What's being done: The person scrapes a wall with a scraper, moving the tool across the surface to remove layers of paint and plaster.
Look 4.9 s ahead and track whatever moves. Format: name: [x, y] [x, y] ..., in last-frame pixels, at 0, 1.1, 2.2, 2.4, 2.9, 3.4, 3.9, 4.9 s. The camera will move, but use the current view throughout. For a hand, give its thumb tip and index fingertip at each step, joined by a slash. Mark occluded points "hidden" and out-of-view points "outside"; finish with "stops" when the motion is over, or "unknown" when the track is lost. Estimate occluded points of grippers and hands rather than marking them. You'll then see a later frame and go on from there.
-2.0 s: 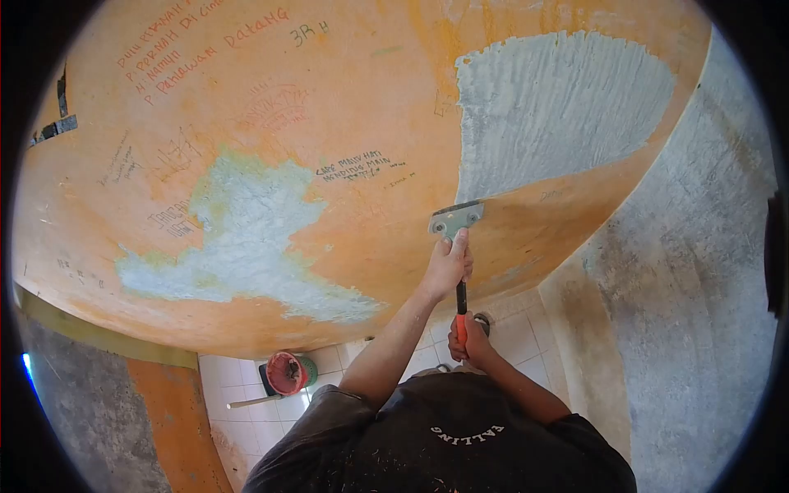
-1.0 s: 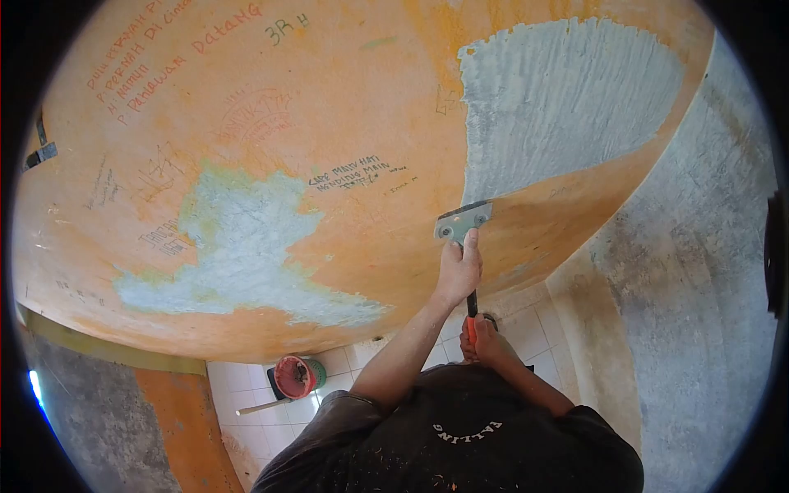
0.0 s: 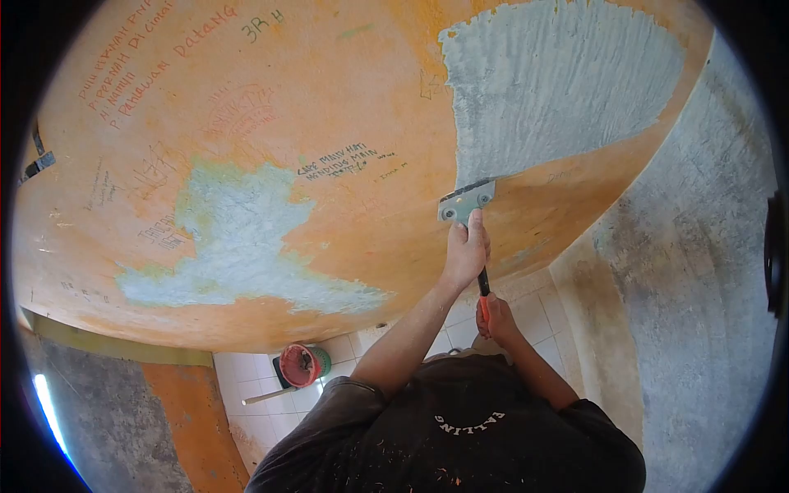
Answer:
wall scraper with orange and black handle: [482, 272] [481, 274] [487, 206] [486, 217] [485, 256] [484, 274] [483, 270] [498, 250]
left hand: [477, 209]/[476, 233] [482, 206]/[478, 230] [468, 91]/[479, 137] [471, 123]/[487, 150] [474, 208]/[490, 218] [477, 212]/[481, 236] [478, 204]/[481, 231] [493, 169]/[495, 204]
right hand: [492, 292]/[481, 316] [490, 293]/[480, 317] [505, 245]/[491, 281] [510, 268]/[485, 286] [506, 304]/[488, 314] [496, 304]/[481, 316] [494, 302]/[478, 316] [511, 288]/[496, 307]

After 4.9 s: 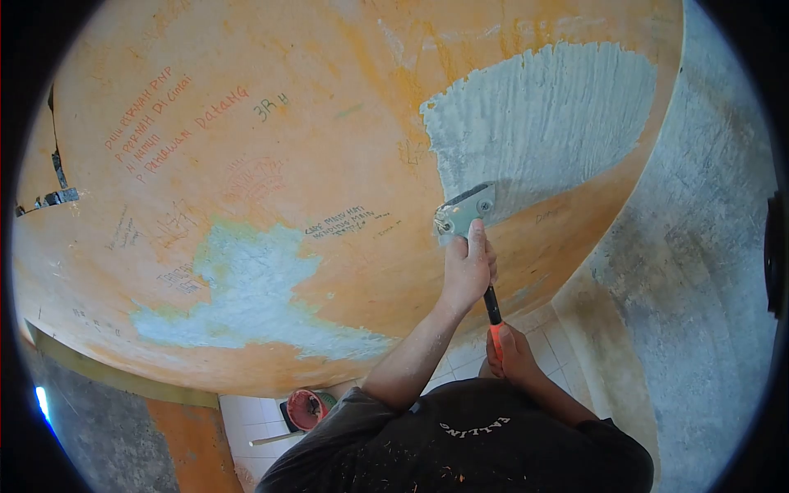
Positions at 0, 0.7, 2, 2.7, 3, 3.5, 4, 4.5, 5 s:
wall scraper with orange and black handle: [488, 292] [496, 269] [500, 238] [485, 244] [495, 285] [500, 307] [489, 323] [472, 320] [474, 321]
left hand: [478, 220]/[482, 251] [479, 183]/[485, 218] [474, 131]/[485, 163] [468, 129]/[480, 156] [484, 202]/[495, 223] [477, 257]/[493, 259] [469, 270]/[480, 287] [460, 266]/[466, 284] [446, 272]/[470, 271]
right hand: [503, 326]/[491, 345] [515, 310]/[499, 335] [528, 292]/[508, 321] [514, 298]/[480, 320] [513, 340]/[486, 336] [516, 343]/[504, 350] [502, 349]/[495, 365] [486, 349]/[478, 366] [488, 350]/[479, 366]

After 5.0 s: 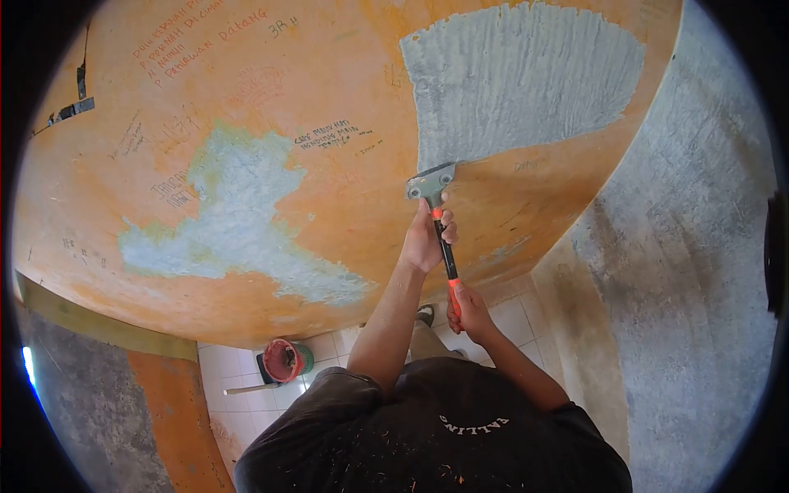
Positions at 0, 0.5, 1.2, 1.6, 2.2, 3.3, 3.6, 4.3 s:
left hand: [422, 198]/[445, 199] [419, 200]/[442, 207] [417, 201]/[440, 211] [417, 200]/[441, 209] [418, 199]/[442, 209] [421, 185]/[440, 206] [421, 184]/[440, 203] [421, 175]/[442, 195]
right hand: [459, 284]/[450, 301] [451, 286]/[441, 303] [445, 287]/[437, 305] [442, 287]/[435, 305] [445, 285]/[439, 301] [451, 274]/[446, 294] [451, 273]/[447, 294] [456, 268]/[452, 291]

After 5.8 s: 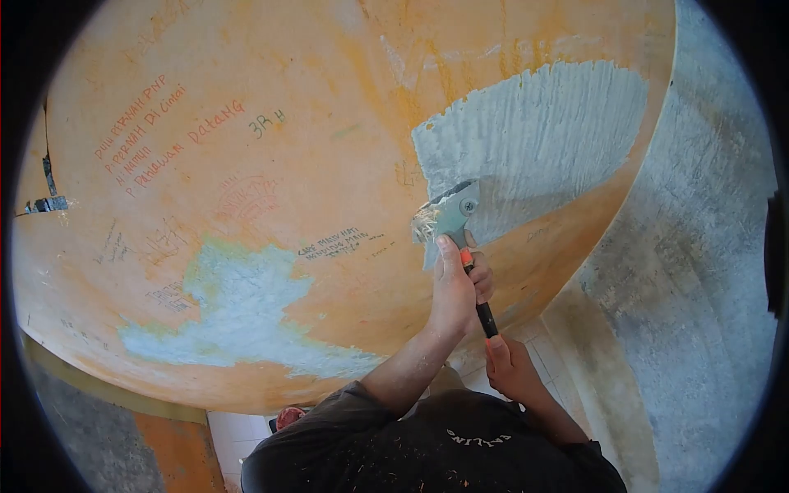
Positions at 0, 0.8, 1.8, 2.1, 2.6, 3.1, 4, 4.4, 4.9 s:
wall scraper with orange and black handle: [482, 307] [488, 292] [492, 268] [481, 269] [478, 321] [465, 343] [458, 341] [461, 338] [464, 326]
left hand: [441, 235]/[474, 243] [434, 210]/[475, 221] [429, 173]/[477, 187] [422, 171]/[469, 185] [448, 265]/[480, 268] [440, 293]/[463, 296] [432, 292]/[458, 294] [432, 287]/[460, 287] [433, 270]/[465, 270]
right hand: [492, 339]/[489, 359] [501, 330]/[496, 356] [508, 311]/[504, 346] [502, 314]/[492, 341] [500, 366]/[475, 366] [479, 367]/[465, 381] [470, 361]/[460, 379] [475, 359]/[464, 379] [478, 352]/[469, 376]

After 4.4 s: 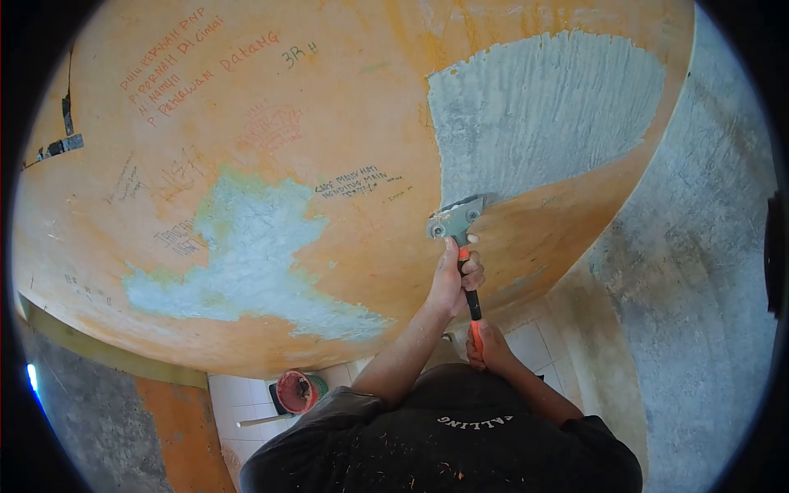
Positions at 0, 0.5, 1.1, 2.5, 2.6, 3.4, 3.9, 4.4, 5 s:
wall scraper with orange and black handle: [471, 295] [475, 281] [493, 260] [474, 298] [471, 294] [457, 302] [455, 301] [458, 302] [462, 297]
left hand: [446, 238]/[474, 242] [449, 219]/[480, 222] [451, 185]/[491, 191] [449, 246]/[478, 247] [447, 244]/[475, 241] [425, 251]/[459, 254] [426, 247]/[459, 256] unknown
right hand: [483, 319]/[471, 341] [488, 311]/[476, 336] [509, 293]/[497, 325] [487, 323]/[478, 347] [485, 321]/[475, 345] [471, 328]/[460, 353] [467, 330]/[456, 355] [468, 328]/[459, 354] [473, 321]/[463, 349]

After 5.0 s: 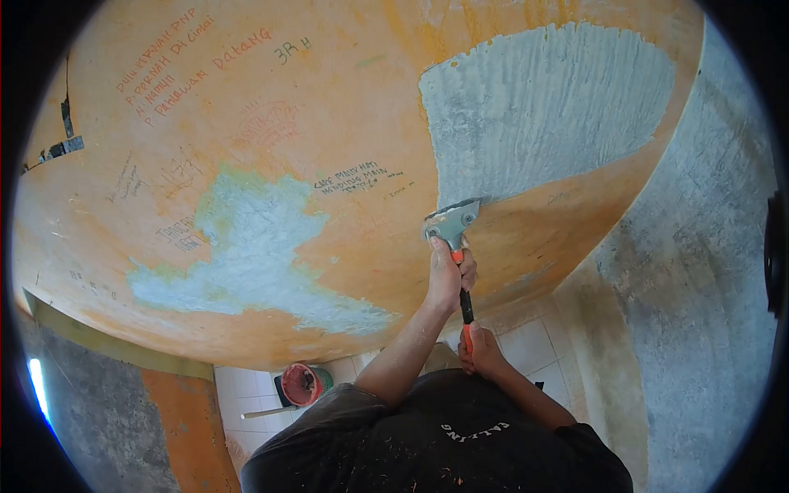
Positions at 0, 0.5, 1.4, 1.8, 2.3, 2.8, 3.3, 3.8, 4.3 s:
wall scraper with orange and black handle: [465, 295] [469, 286] [476, 269] [481, 250] [475, 171] [494, 251] [486, 239] [483, 225] [487, 228]
left hand: [432, 235]/[466, 246] [433, 224]/[468, 236] [432, 195]/[474, 208] [429, 169]/[477, 181] [390, 68]/[461, 83] [442, 158]/[493, 171] [442, 132]/[486, 148] [442, 117]/[486, 137] [447, 135]/[485, 150]
right hand: [475, 320]/[465, 347] [478, 315]/[468, 343] [488, 300]/[480, 334] [495, 287]/[487, 325] [502, 229]/[484, 280] [521, 310]/[480, 310] [510, 293]/[473, 296] [503, 283]/[470, 292] [519, 287]/[481, 297]

